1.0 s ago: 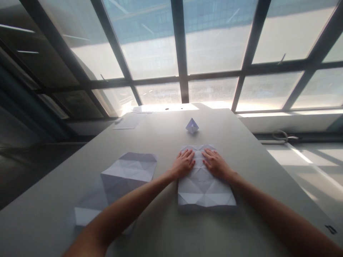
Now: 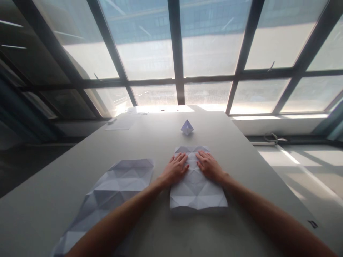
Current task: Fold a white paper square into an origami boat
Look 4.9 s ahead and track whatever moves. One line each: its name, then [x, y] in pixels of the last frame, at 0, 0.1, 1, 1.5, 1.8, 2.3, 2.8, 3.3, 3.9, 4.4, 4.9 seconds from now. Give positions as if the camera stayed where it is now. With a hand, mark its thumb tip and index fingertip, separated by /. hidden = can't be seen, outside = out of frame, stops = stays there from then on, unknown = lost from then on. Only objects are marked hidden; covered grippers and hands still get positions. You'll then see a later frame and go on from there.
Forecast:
left hand: [188, 164]/[188, 155] [188, 167]/[189, 156] [191, 175]/[191, 157] unknown
right hand: [198, 162]/[196, 154] [196, 163]/[193, 154] [205, 155]/[202, 149] [203, 159]/[200, 153] unknown

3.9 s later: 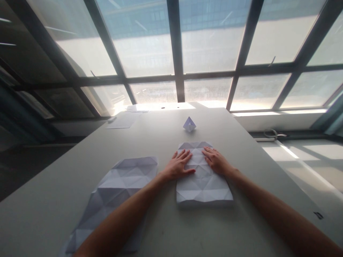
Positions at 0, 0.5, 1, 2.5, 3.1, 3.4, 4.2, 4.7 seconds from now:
creased white paper sheet: [202, 176] [202, 175] [202, 175] [198, 164] [196, 157] [198, 163] stops
right hand: [205, 158]/[201, 151] [204, 159]/[201, 151] [201, 170]/[198, 154] [205, 158]/[204, 159] [209, 148]/[209, 147] [208, 153]/[208, 147] [198, 163]/[198, 152] [206, 157]/[207, 148]

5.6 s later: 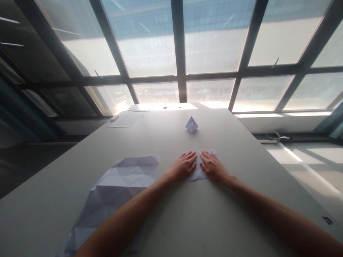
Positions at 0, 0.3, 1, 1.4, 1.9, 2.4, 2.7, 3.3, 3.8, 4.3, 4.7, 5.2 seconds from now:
creased white paper sheet: [198, 166] [199, 165] [200, 168] [200, 168] [200, 168] [204, 167] [205, 169] [207, 170] [206, 168] stops
left hand: [196, 165]/[199, 155] [196, 165]/[199, 156] [195, 164]/[199, 159] [195, 164]/[199, 159] [195, 164]/[199, 159] [195, 164]/[198, 163] [198, 168]/[198, 167] [201, 174]/[204, 158] [201, 176]/[202, 155] [201, 174]/[202, 155] [198, 167]/[201, 158] [195, 160]/[197, 161]

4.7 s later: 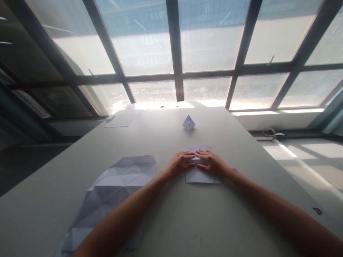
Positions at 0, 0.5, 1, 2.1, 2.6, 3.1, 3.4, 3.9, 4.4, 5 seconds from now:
creased white paper sheet: [203, 166] [201, 165] [197, 161] [199, 162] [197, 162] [197, 162] [198, 162] [201, 162] [197, 162] [197, 163]
left hand: [196, 165]/[198, 156] [192, 158]/[194, 159] [188, 151]/[188, 154] [196, 165]/[198, 153] unknown
right hand: [198, 166]/[193, 154] [201, 160]/[197, 159] [203, 153]/[203, 153] [201, 158]/[199, 149] [196, 164]/[196, 152] [196, 164]/[196, 152] [200, 160]/[201, 150] [211, 153]/[213, 143] [199, 163]/[195, 152] [198, 164]/[194, 152]

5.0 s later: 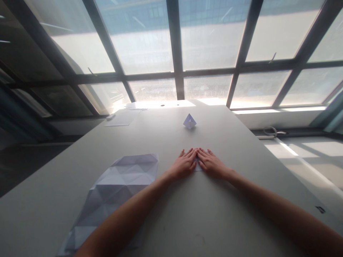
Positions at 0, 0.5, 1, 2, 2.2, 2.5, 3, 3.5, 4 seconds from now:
right hand: [199, 162]/[195, 151] [203, 158]/[203, 148] [212, 150]/[210, 142] [201, 160]/[201, 148] [204, 156]/[205, 146] [208, 153]/[209, 144] [198, 162]/[196, 150] [201, 158]/[200, 147] [210, 151]/[210, 143]

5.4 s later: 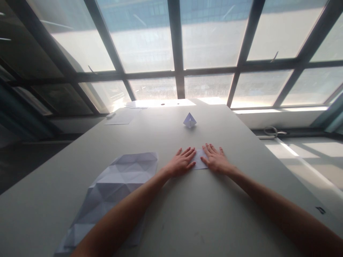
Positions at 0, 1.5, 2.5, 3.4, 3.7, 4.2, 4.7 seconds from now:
left hand: [196, 163]/[198, 151] [197, 169]/[199, 152] [192, 154]/[193, 155] [194, 159]/[196, 149] [197, 163]/[197, 151] [201, 170]/[202, 153] [200, 169]/[201, 155]
right hand: [202, 157]/[203, 146] [207, 155]/[202, 147] [202, 159]/[199, 157] [206, 149]/[205, 146] [209, 151]/[208, 141] [199, 159]/[198, 148] [207, 151]/[209, 142]

